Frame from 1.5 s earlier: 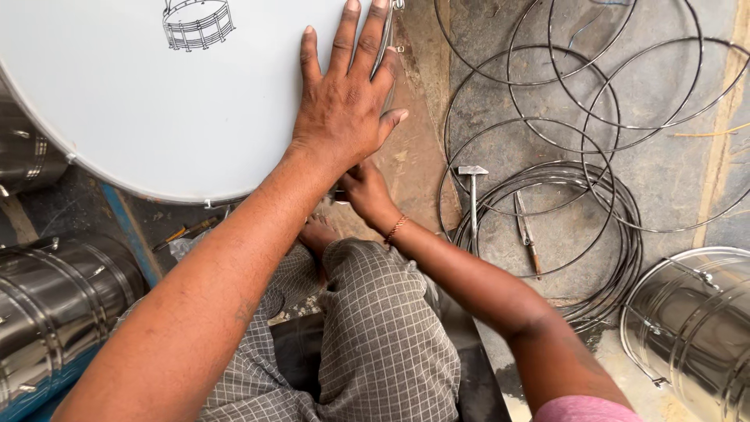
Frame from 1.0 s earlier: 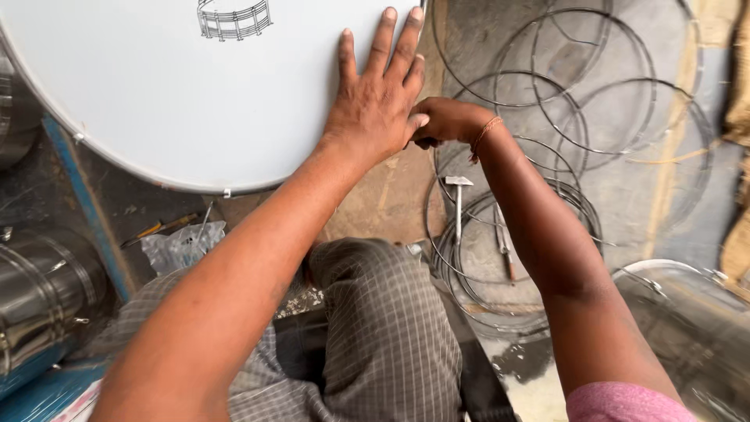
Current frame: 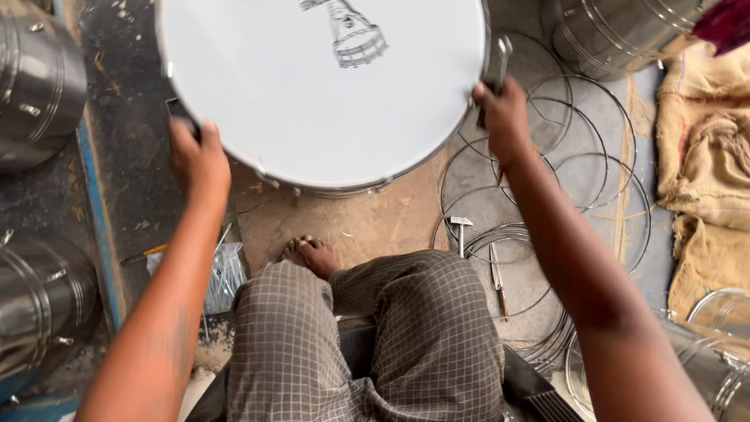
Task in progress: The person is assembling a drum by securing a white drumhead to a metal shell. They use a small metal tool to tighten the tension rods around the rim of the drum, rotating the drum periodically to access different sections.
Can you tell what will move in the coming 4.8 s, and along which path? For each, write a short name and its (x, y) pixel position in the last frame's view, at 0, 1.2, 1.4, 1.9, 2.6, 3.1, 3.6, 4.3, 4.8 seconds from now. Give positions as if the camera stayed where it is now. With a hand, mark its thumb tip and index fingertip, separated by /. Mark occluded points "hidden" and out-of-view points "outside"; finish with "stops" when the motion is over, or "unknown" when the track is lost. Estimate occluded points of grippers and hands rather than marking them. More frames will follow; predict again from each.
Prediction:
steel drum with white drumhead: (322, 64) (314, 46) (320, 46) (320, 47) (309, 65) (305, 81) (289, 106) (287, 109) (297, 93)
small metal wrench: (497, 73) (434, 163) (442, 148) (384, 209) (403, 206) (428, 174) (400, 202) hidden hidden
left hand: (213, 125)/(198, 129) (459, 146)/(461, 81) (460, 145)/(463, 83) (455, 140)/(460, 79) (451, 136)/(457, 78) (452, 137)/(456, 78) (450, 128)/(450, 73) (455, 128)/(459, 69) (452, 130)/(459, 75)
right hand: (476, 87)/(479, 87) (433, 164)/(425, 163) (440, 152)/(442, 153) (385, 195)/(386, 186) (403, 208)/(401, 203) (421, 175)/(416, 175) (402, 196)/(406, 195) (434, 156)/(435, 159) (383, 196)/(379, 191)

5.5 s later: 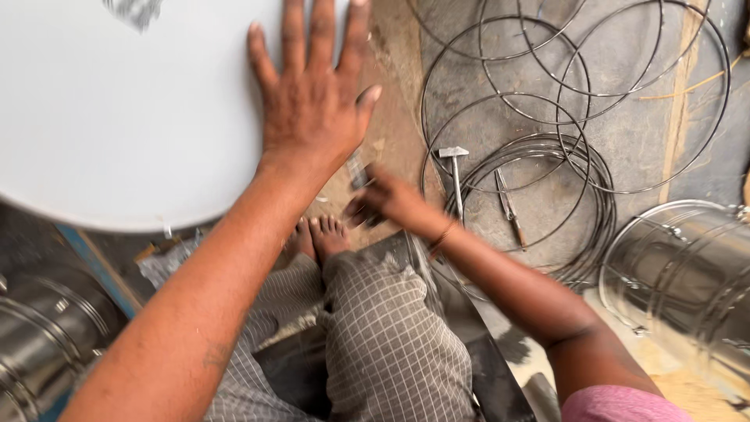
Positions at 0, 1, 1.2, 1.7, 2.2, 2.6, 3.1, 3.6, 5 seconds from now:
steel drum with white drumhead: (146, 80) (143, 53) (138, 48) (117, 49) (126, 46) (105, 39) (127, 48) (91, 43) (198, 17)
small metal wrench: (357, 182) (352, 185) (322, 190) (377, 114) (314, 196) (370, 103) (318, 197) (398, 119) (446, 60)
left hand: (377, 93)/(357, 4) (367, 87)/(350, 0) (368, 88)/(352, 2) (369, 88)/outside (365, 85)/outside (365, 85)/outside (366, 88)/(352, 1) (384, 93)/(355, 10) (178, 155)/(155, 157)
right hand: (359, 188)/(356, 186) (351, 190)/(353, 182) (320, 182)/(316, 158) (375, 117)/(379, 117) (317, 175)/(318, 147) (366, 109)/(369, 109) (321, 180)/(319, 154) (404, 118)/(413, 122) (402, 65)/(427, 60)

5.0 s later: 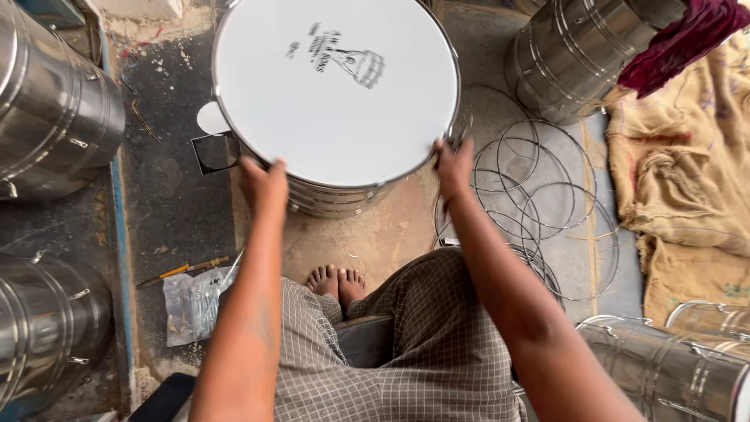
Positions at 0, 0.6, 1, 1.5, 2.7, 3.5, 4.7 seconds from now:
steel drum with white drumhead: (336, 88) (294, 67) (293, 68) (295, 69) (299, 78) (305, 72) (304, 71)
small metal wrench: (462, 138) (404, 204) (384, 209) (362, 218) (395, 193) (371, 206) (394, 178)
left hand: (282, 162)/(259, 163) (424, 124)/(408, 97) (386, 146)/(406, 105) (428, 154)/(418, 93) (422, 155)/(400, 94) stops
right hand: (437, 138)/(449, 139) (405, 207)/(401, 208) (384, 203)/(383, 206) (367, 205)/(359, 203) (393, 188)/(382, 188) (377, 206)/(367, 194) (393, 178)/(385, 179)

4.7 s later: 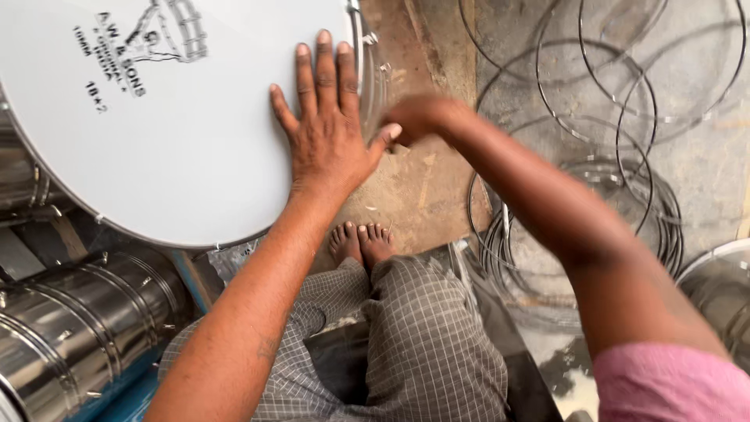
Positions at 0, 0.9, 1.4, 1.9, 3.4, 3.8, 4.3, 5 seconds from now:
steel drum with white drumhead: (176, 91) (179, 98) (181, 94) (181, 103) (180, 101) (181, 106) (183, 107) (156, 62)
small metal wrench: (396, 143) (398, 142) (348, 213) (400, 160) (346, 214) (390, 142) (342, 217) (401, 161)
left hand: (399, 132)/(341, 47) (398, 132)/(337, 48) (397, 129)/(338, 44) (397, 130)/(337, 50) (388, 129)/(332, 48) (394, 128)/(331, 44) (395, 132)/(336, 47) (388, 114)/(345, 48)
right hand: (393, 146)/(385, 145) (394, 142)/(397, 141) (344, 203)/(342, 183) (397, 166)/(392, 156) (342, 205)/(338, 193) (392, 138)/(388, 141) (343, 201)/(338, 183) (420, 187)/(417, 166)

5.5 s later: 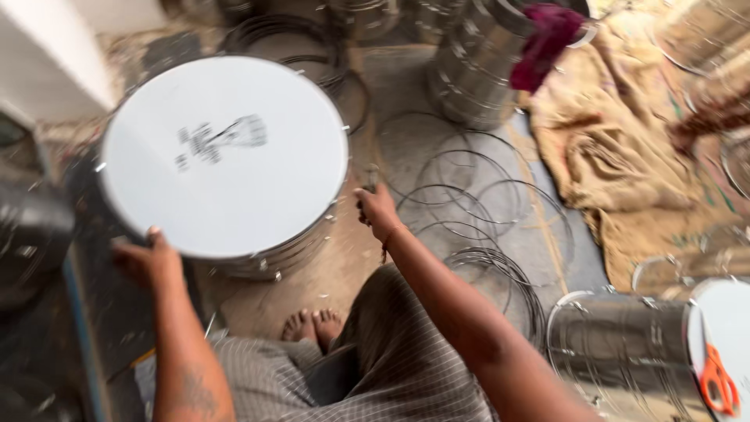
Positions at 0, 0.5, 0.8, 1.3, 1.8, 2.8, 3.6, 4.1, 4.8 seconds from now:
steel drum with white drumhead: (223, 162) (249, 163) (274, 174) (228, 175) (224, 178) (221, 179) (229, 177) (225, 189) (226, 204)
small metal wrench: (369, 188) (374, 182) (401, 164) (336, 285) (316, 297) (352, 244) (352, 233) (309, 292) (324, 278)
left hand: (154, 230)/(122, 238) (185, 234)/(179, 246) (256, 259)/(255, 274) (350, 227)/(327, 187) (350, 226)/(334, 179) (349, 222)/(333, 177) (347, 219)/(332, 175) (340, 217)/(326, 172) (334, 212)/(323, 170)
right hand: (353, 196)/(357, 199) (360, 190)/(366, 193) (392, 168)/(396, 171) (337, 288)/(335, 289) (311, 281)/(307, 286) (349, 242)/(346, 244) (349, 235)/(344, 240) (308, 273)/(303, 276) (322, 271)/(320, 278)

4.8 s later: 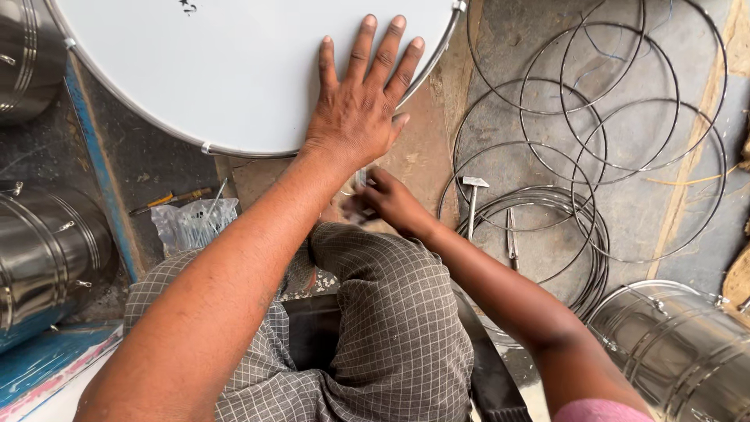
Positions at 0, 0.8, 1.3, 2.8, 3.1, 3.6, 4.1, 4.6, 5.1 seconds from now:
small metal wrench: (360, 191) (370, 192) (402, 165) (358, 199) (347, 196) (385, 186) (380, 179) (366, 194) (409, 142)
right hand: (360, 182)/(356, 188) (369, 192)/(365, 186) (388, 159)/(385, 158) (354, 196)/(351, 187) (354, 175)/(348, 167) (384, 194)/(380, 191) (381, 172)/(372, 164) (363, 189)/(360, 179) (401, 141)/(400, 145)

